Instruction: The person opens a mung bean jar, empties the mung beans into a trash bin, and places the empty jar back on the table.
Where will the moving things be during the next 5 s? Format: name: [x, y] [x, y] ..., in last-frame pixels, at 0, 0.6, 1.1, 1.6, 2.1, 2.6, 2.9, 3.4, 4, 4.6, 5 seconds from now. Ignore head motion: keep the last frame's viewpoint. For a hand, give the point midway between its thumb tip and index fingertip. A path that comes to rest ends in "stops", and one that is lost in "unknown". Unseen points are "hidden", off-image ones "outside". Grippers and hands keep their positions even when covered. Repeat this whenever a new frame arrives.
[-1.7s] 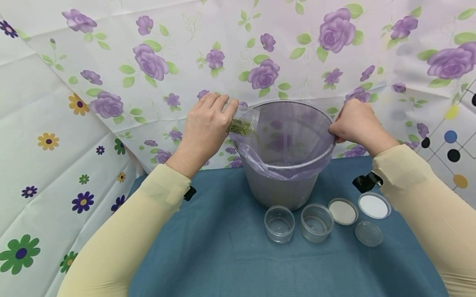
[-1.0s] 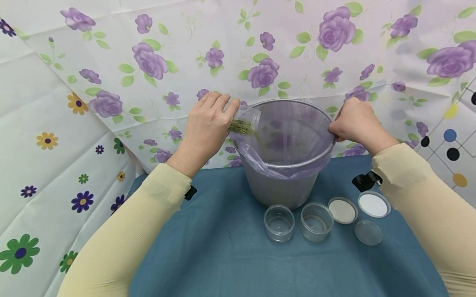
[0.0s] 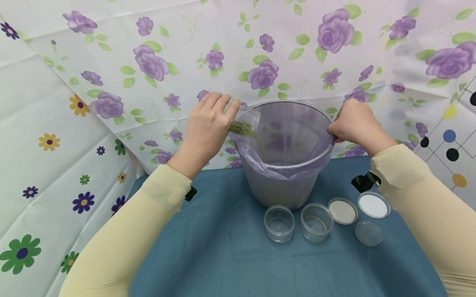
left hand: [229, 106] [230, 105] [231, 105] [230, 105] [231, 104] [232, 103] [232, 104] [235, 104] [238, 104] stops

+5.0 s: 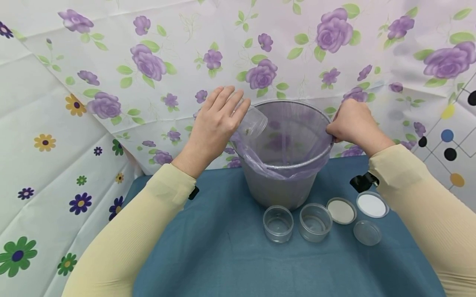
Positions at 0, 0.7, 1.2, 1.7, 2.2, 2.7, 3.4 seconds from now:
clear plastic mung bean jar: [243, 117] [243, 118] [234, 119] [219, 127] [211, 162] [224, 193] hidden
left hand: [238, 106] [237, 106] [229, 112] [216, 128] [215, 163] [227, 194] unknown

